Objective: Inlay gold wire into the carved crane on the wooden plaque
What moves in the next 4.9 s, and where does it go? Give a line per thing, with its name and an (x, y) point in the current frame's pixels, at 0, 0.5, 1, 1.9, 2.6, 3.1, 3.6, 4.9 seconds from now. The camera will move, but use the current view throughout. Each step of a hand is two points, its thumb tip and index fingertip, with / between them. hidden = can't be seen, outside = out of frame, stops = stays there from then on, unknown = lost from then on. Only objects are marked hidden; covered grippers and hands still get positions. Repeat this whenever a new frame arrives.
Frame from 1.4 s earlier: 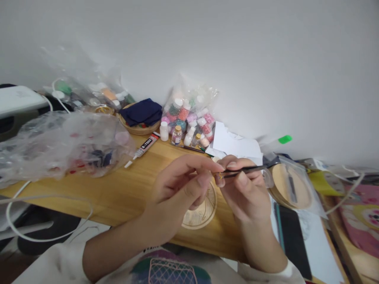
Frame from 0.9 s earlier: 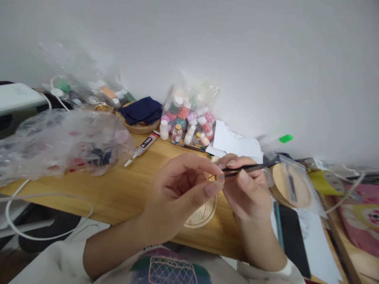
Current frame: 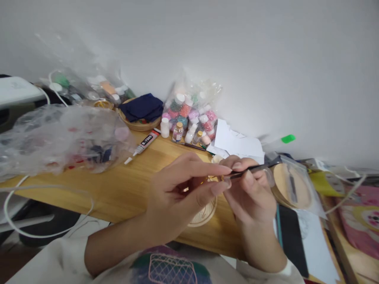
black tweezers: (249, 171) (250, 172) (247, 172) (262, 187) hidden hidden (269, 204) (272, 204)
thin gold wire: (220, 179) (221, 180) (219, 178) (220, 180) (216, 173) (215, 171) (214, 168) (214, 186)
left hand: (233, 185)/(237, 177) (233, 187)/(237, 174) (231, 184)/(236, 172) (227, 185)/(240, 171) (214, 176)/(218, 174) (207, 177)/(213, 171) (209, 177)/(223, 172) (214, 189)/(219, 193)
right hand: (244, 174)/(242, 170) (245, 175)/(243, 172) (242, 175)/(240, 171) (244, 189)/(243, 181) unknown

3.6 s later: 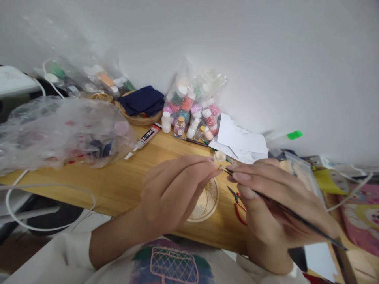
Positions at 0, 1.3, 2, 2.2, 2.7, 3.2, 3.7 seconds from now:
black tweezers: (281, 207) (287, 208) (281, 203) (282, 204) (279, 197) (276, 191) (302, 199)
thin gold wire: (220, 166) (220, 186) (220, 192) (221, 194) (222, 195) (219, 191) hidden
left hand: (214, 176)/(230, 170) (220, 189)/(225, 193) (223, 200)/(226, 193) (223, 200)/(231, 197) (226, 201)/(233, 199) (219, 191)/(221, 188) (212, 212)/(224, 203)
right hand: (230, 189)/(237, 179) (246, 203)/(239, 196) stops

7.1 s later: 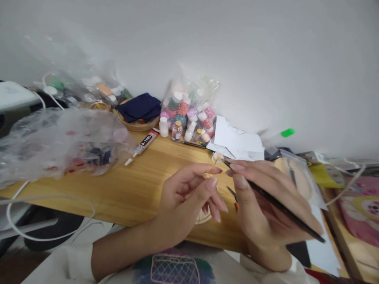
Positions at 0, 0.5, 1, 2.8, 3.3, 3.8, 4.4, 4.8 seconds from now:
black tweezers: hidden hidden (253, 215) hidden hidden hidden (270, 193) (265, 194)
left hand: (217, 180)/(220, 174) (213, 176)/(219, 180) (212, 168)/(206, 184) (217, 175)/(217, 180) (220, 180)/(220, 180) (212, 178)/(212, 188) (215, 178)/(213, 186) (213, 176)/(206, 179)

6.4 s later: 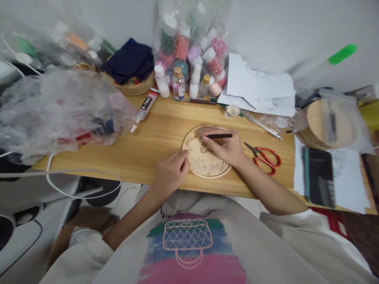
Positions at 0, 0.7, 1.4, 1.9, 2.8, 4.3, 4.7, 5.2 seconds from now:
black tweezers: (216, 136) (215, 139) (206, 147) (205, 148) (208, 148) (207, 146) (214, 142) (221, 136)
thin gold wire: (181, 188) (181, 190) (181, 192) (183, 192) (182, 196) (181, 183) (195, 192) (184, 172)
left hand: (184, 158)/(189, 154) (183, 159)/(189, 150) (184, 160)/(187, 150) (183, 159)/(188, 152) (184, 159)/(188, 151) (179, 167)/(188, 162) (184, 166)/(187, 167) (189, 161)/(191, 157)
right hand: (204, 138)/(201, 138) (203, 140)/(200, 139) (194, 150)/(190, 149) (194, 149)/(190, 148) (197, 150)/(192, 152) (198, 148)/(192, 147) (200, 149)/(195, 143) (206, 144)/(199, 136)

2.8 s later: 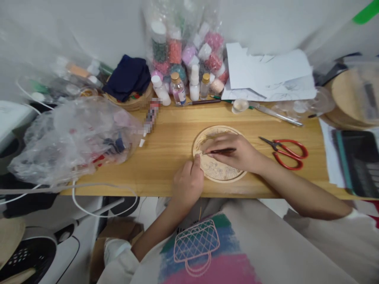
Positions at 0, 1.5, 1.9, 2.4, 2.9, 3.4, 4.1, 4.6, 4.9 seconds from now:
black tweezers: (220, 151) (219, 149) (227, 144) (234, 137) (229, 127) (226, 136) (227, 139) (229, 142) (230, 141)
thin gold wire: (201, 205) (198, 191) (214, 199) (199, 180) (189, 198) hidden hidden (180, 212) (178, 224)
round wooden plaque with crane design: (220, 154) (220, 154) (220, 154) (220, 154) (222, 155) (217, 175) (220, 178) stops
left hand: (196, 166)/(199, 155) (192, 175)/(201, 168) (198, 174)/(201, 173) (202, 167)/(204, 163) (198, 176)/(193, 164) (183, 175)/(182, 161) (189, 173)/(190, 162) (188, 171)/(192, 160) (191, 173)/(196, 164)
right hand: (209, 155)/(204, 157) (210, 153)/(203, 152) (212, 154)/(205, 148) (218, 148)/(208, 139) (220, 129)/(211, 126) (221, 136)/(219, 134) (217, 140)/(209, 135) (218, 143)/(208, 142) (217, 142)/(209, 142)

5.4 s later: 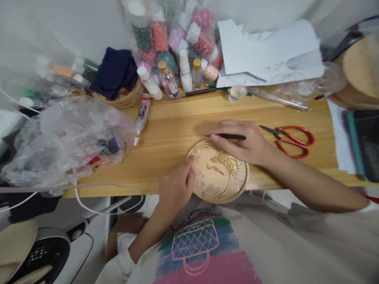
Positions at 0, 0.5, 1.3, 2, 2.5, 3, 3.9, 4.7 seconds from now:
black tweezers: (226, 136) (243, 136) (243, 156) (223, 155) (225, 154) (224, 155) (227, 154) (227, 151)
round wooden plaque with crane design: (218, 170) (216, 170) (207, 166) (206, 162) stops
left hand: (189, 168)/(195, 159) (190, 168)/(193, 156) (189, 150)/(198, 145) (197, 154)/(202, 147) (199, 157)/(205, 144) (200, 156)/(202, 147) (196, 155)/(201, 148) (195, 151)/(199, 145)
right hand: (212, 137)/(203, 138) (223, 136)/(212, 134) (232, 153)/(227, 143) (216, 156)/(211, 149) (216, 154)/(211, 147) (215, 155)/(210, 147) (218, 154)/(210, 150) (221, 153)/(211, 147)

